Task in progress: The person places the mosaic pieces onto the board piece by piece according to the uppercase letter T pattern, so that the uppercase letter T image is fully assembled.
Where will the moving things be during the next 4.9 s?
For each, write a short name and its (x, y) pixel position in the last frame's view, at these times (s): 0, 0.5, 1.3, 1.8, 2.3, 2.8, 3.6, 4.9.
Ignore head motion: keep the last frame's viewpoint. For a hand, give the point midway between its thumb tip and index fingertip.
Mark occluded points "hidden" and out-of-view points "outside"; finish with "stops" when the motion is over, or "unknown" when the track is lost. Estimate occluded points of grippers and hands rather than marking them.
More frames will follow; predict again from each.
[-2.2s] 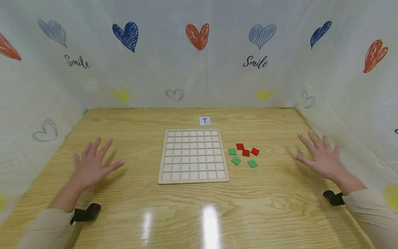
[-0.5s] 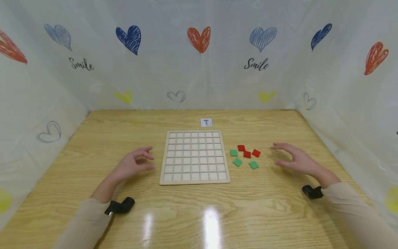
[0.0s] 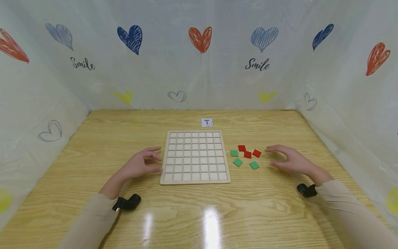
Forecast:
red square mosaic tile: (257, 154) (257, 154) (257, 153) (257, 154) (257, 153) (254, 150) (244, 146) (229, 144)
right hand: (268, 159) (263, 157) (257, 157) (256, 158) (256, 155) (253, 152) (243, 148) (227, 148)

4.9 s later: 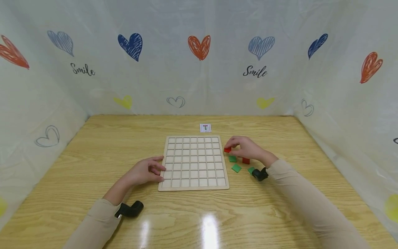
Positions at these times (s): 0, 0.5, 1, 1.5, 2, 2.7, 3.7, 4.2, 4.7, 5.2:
red square mosaic tile: (228, 149) (220, 149) (213, 148) (207, 146) (200, 146) (191, 144) (185, 146) stops
right hand: (225, 153) (218, 152) (211, 151) (205, 149) (198, 147) (188, 146) (183, 147) (184, 147) (185, 146) (190, 149)

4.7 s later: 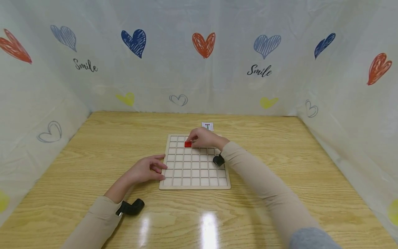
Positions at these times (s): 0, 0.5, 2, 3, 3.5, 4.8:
right hand: (187, 145) (192, 148) (220, 157) (238, 162) (244, 164) (246, 164)

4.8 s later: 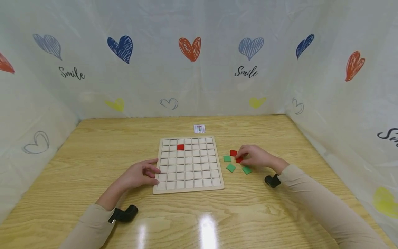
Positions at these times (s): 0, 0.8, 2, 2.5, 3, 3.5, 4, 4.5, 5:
red square mosaic tile: (239, 159) (232, 153) (220, 150) (214, 149) (206, 149) (200, 148) (196, 147) (189, 147) (188, 147)
right hand: (237, 163) (230, 157) (216, 153) (211, 152) (203, 152) (197, 150) (191, 149) (185, 149) (184, 149)

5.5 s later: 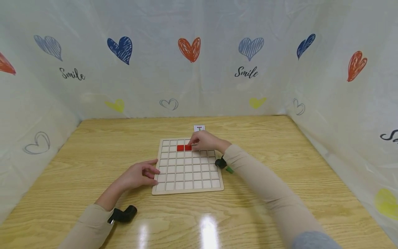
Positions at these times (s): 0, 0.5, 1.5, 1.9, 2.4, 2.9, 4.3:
right hand: (188, 148) (194, 150) (209, 151) (216, 151) (223, 152) (229, 155) (227, 153)

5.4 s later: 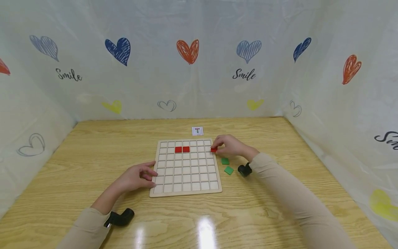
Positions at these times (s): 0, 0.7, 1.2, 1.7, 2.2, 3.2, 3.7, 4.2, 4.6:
red square mosaic tile: (214, 149) (207, 150) (201, 149) (196, 148) stops
right hand: (212, 151) (204, 151) (198, 150) (192, 150) (190, 150) (194, 151) (199, 156) (208, 159) (214, 161)

